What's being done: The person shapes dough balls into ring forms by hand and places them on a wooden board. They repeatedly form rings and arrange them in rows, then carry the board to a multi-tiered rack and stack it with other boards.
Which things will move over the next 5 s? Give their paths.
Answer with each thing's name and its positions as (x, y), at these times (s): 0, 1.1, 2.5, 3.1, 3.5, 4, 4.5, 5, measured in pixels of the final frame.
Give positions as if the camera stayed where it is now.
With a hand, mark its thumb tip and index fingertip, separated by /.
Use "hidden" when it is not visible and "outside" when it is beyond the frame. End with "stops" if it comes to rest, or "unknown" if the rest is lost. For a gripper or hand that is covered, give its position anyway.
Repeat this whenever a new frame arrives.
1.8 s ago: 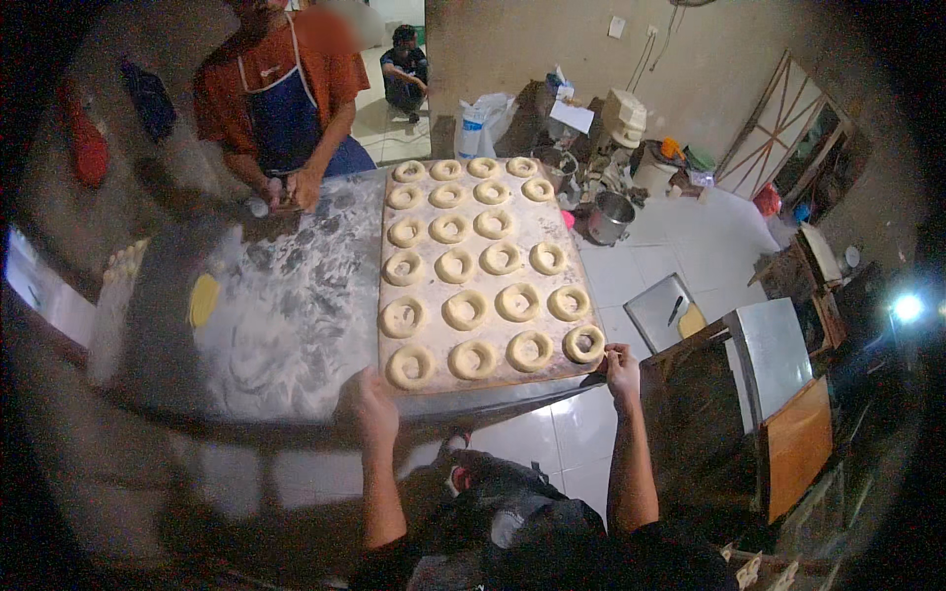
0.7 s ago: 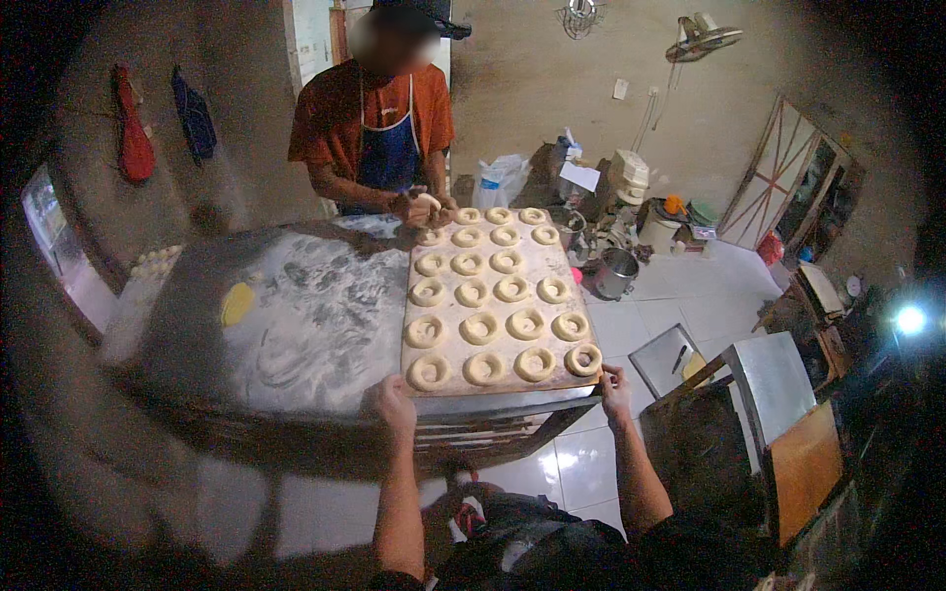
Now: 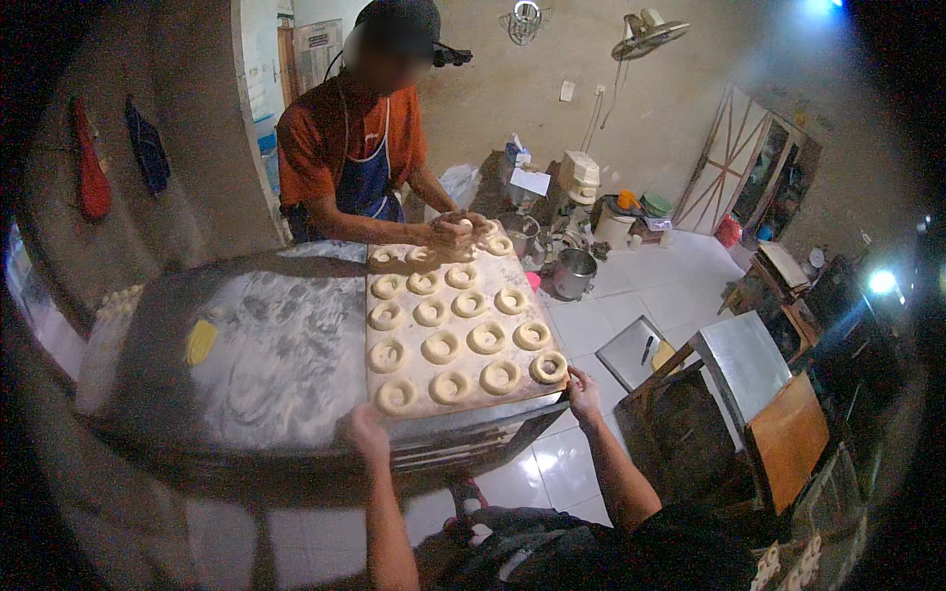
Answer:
wooden board full of dough rings: (455, 313) (462, 312) (225, 497) (192, 581) (194, 560) outside outside hidden
left hand: (371, 417)/(369, 409) (393, 425)/(395, 427) outside outside outside outside outside (208, 454)/(214, 453)
right hand: (566, 380)/(569, 368) (580, 373)/(575, 368) (343, 332)/(333, 360) (196, 415)/(201, 440) (152, 436)/(170, 484) (121, 492)/(140, 525) (168, 507)/(168, 517) (272, 449)/(266, 448)

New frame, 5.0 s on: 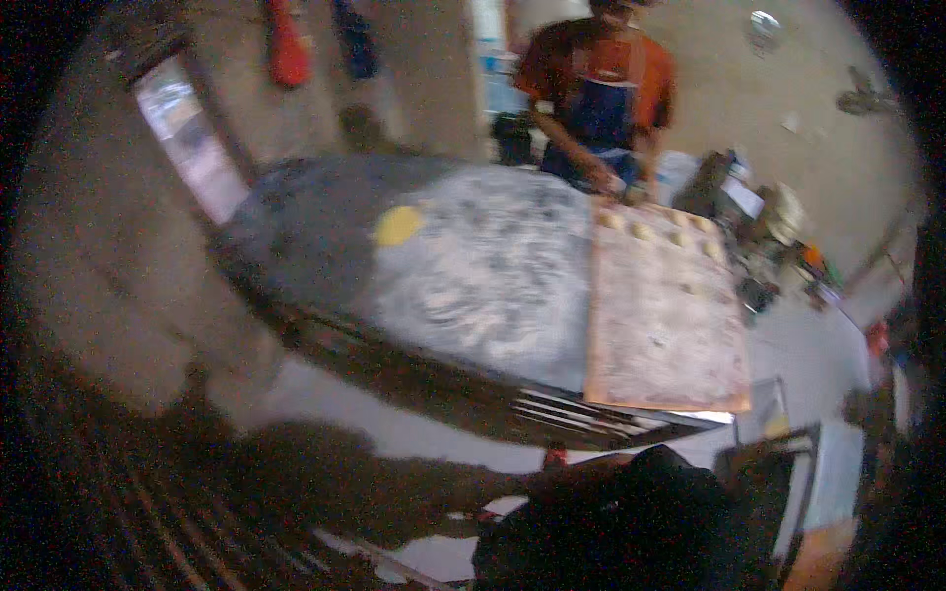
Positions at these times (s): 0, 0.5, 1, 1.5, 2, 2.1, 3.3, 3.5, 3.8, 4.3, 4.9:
floured wooden board with orange edge: (665, 307) (611, 332) (635, 324) stops
dough piece: (641, 230) (641, 230) (641, 230) (563, 226) hidden hidden (349, 203) (363, 205) (419, 211) (605, 232) (686, 278)
dough piece: (610, 220) (610, 220) (610, 220) (533, 207) (371, 252) (375, 255) (414, 282) stops
left hand: (355, 508)/(357, 499) (536, 418)/(542, 389) (535, 270)/(530, 263) (565, 240)/(553, 232) (401, 286)/(398, 273) (412, 296)/(405, 277) (418, 285)/(409, 267) (411, 282)/(426, 279) (463, 292)/(470, 296) (564, 297)/(569, 298) (625, 315)/(625, 314)
right hand: (454, 489)/(438, 485) (673, 408)/(691, 413) (605, 288)/(603, 293) (574, 259)/(584, 251) (433, 278)/(436, 262) (425, 302)/(421, 283) (424, 287)/(430, 271) (445, 278)/(453, 273) (462, 284)/(470, 271) (613, 285)/(586, 283) (673, 309)/(651, 297)

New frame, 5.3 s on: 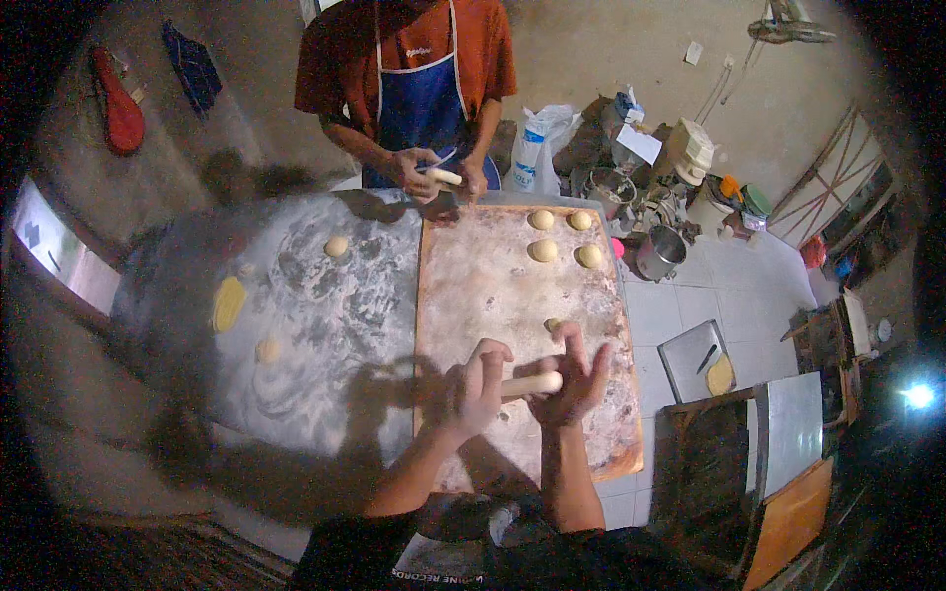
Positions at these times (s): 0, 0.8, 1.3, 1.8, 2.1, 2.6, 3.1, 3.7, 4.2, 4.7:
dough piece: (529, 384) (484, 338) (484, 306) (475, 326) stops
dough piece: (590, 256) (590, 256) (590, 256) (592, 261) (400, 318) (309, 373) (253, 353) (242, 351) (273, 352) (365, 356)
left hand: (498, 354)/(503, 352) (460, 279)/(453, 283) (468, 333)/(450, 289) (544, 296)/(543, 286) (399, 377)/(397, 367) (309, 382)/(304, 376) (257, 356)/(241, 340) (252, 347)/(258, 341) (280, 339)/(293, 335) (346, 327)/(365, 325)
right hand: (610, 349)/(562, 325) (512, 280)/(509, 280) (489, 320)/(507, 286) (575, 250)/(584, 252) (405, 331)/(397, 310) (317, 372)/(315, 356) (260, 353)/(259, 319) (245, 344)/(255, 337) (289, 313)/(279, 307) (385, 326)/(381, 289)

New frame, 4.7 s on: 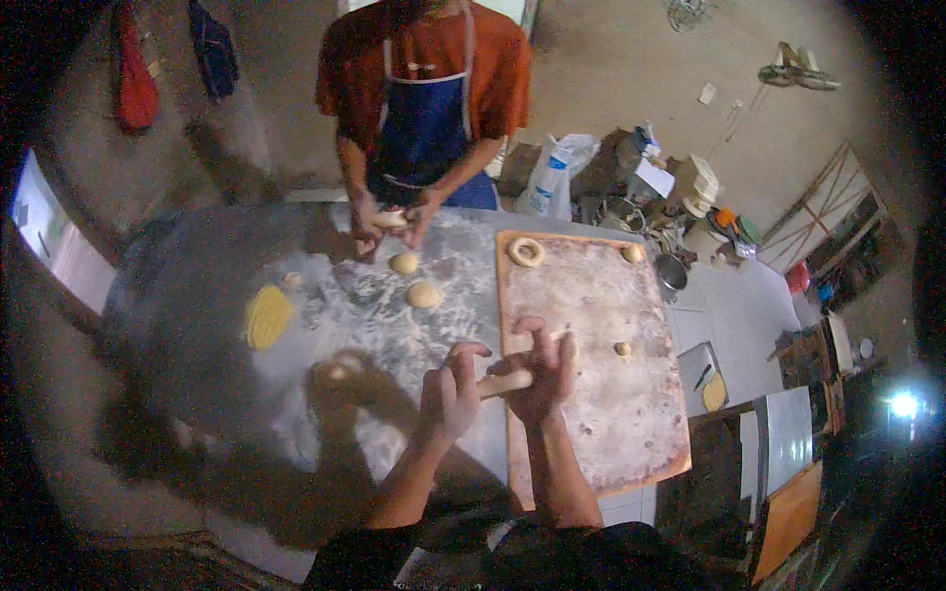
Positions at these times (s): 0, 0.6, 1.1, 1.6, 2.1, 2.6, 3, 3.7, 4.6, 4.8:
dough piece: (343, 368) (343, 368) (343, 368) (343, 368) (343, 368) (343, 368) (320, 374) (317, 397) (493, 383) (573, 381)
dough piece: (504, 383) (618, 374) (613, 318) (594, 307) (596, 319) stops
small dough piece: (622, 349) (622, 349) (622, 349) (622, 349) (622, 350) (355, 219) stops
left hand: (465, 354)/(476, 350) (585, 345)/(583, 337) (596, 272)/(601, 283) (578, 321)/(562, 282) (518, 346)/(509, 325) (342, 415)/(334, 408) (320, 387)/(316, 382) (316, 388)/(300, 365) (461, 369)/(466, 364) (534, 365)/(536, 363)
right hand: (526, 353)/(506, 316) (628, 354)/(616, 329) (639, 288)/(621, 287) (585, 320)/(612, 294) (606, 365)/(614, 357) (391, 377)/(389, 357) (334, 384)/(334, 366) (336, 361)/(329, 353) (490, 357)/(483, 339) (585, 352)/(557, 342)

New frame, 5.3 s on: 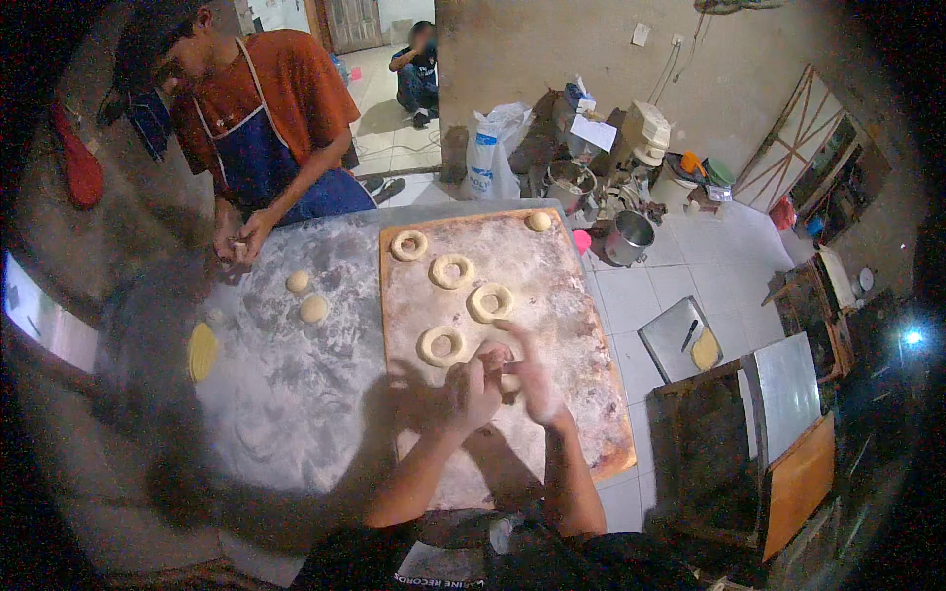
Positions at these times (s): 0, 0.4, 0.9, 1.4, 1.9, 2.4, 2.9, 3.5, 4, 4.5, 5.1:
dough piece: (508, 378) (542, 374) (513, 354) (473, 354) (510, 353) stops
dough piece: (313, 309) (313, 309) (313, 309) (313, 309) (306, 298) (198, 372) (195, 388) (239, 385) (419, 376) (582, 348) (547, 309)
left hand: (496, 353)/(499, 352) (509, 344)/(514, 345) (500, 330)/(472, 303) (463, 352)/(441, 317) (294, 388)/(284, 376) (235, 375)/(235, 368) (225, 389)/(212, 366) (254, 375)/(273, 375) (406, 350)/(412, 350) (542, 322)/(544, 325) (530, 292)/(505, 269)
right hand: (543, 355)/(506, 333) (585, 342)/(563, 323) (523, 334)/(546, 312) (475, 332)/(486, 315) (317, 307)/(328, 299) (241, 372)/(239, 336) (228, 367)/(225, 345) (261, 374)/(268, 352) (427, 360)/(412, 331) (613, 309)/(579, 287) (556, 299)/(583, 279)

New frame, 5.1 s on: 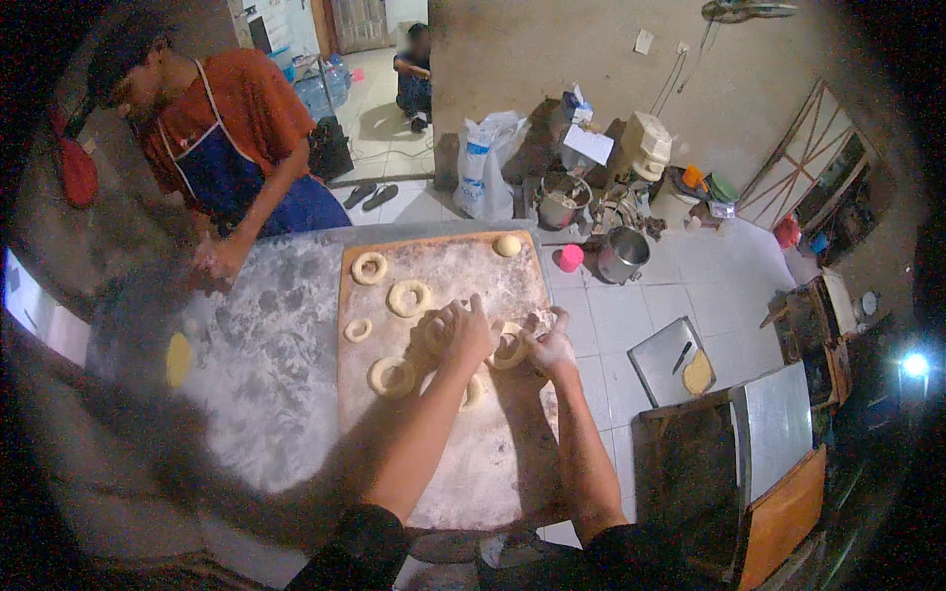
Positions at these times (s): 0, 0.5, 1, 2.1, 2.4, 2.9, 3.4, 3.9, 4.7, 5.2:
dough piece: (507, 245) (507, 245) (355, 316) (197, 414) (173, 424) (169, 425) (213, 423) (278, 416) (497, 346) (506, 306)
left hand: (494, 322)/(470, 296) (491, 345)/(471, 305) (308, 466)/(299, 450) (221, 418)/(218, 410) (199, 420)/(183, 410) (204, 422)/(198, 421) (224, 405)/(226, 400) (284, 390)/(287, 381) (473, 289)/(484, 303) (495, 287)/(467, 258)
right hand: (523, 331)/(555, 309) (521, 278)/(536, 273) (365, 319)/(360, 293) (210, 407)/(198, 385) (192, 423)/(186, 401) (172, 407)/(180, 399) (210, 384)/(216, 383) (276, 389)/(276, 358) (531, 291)/(515, 286) (520, 286)/(542, 268)

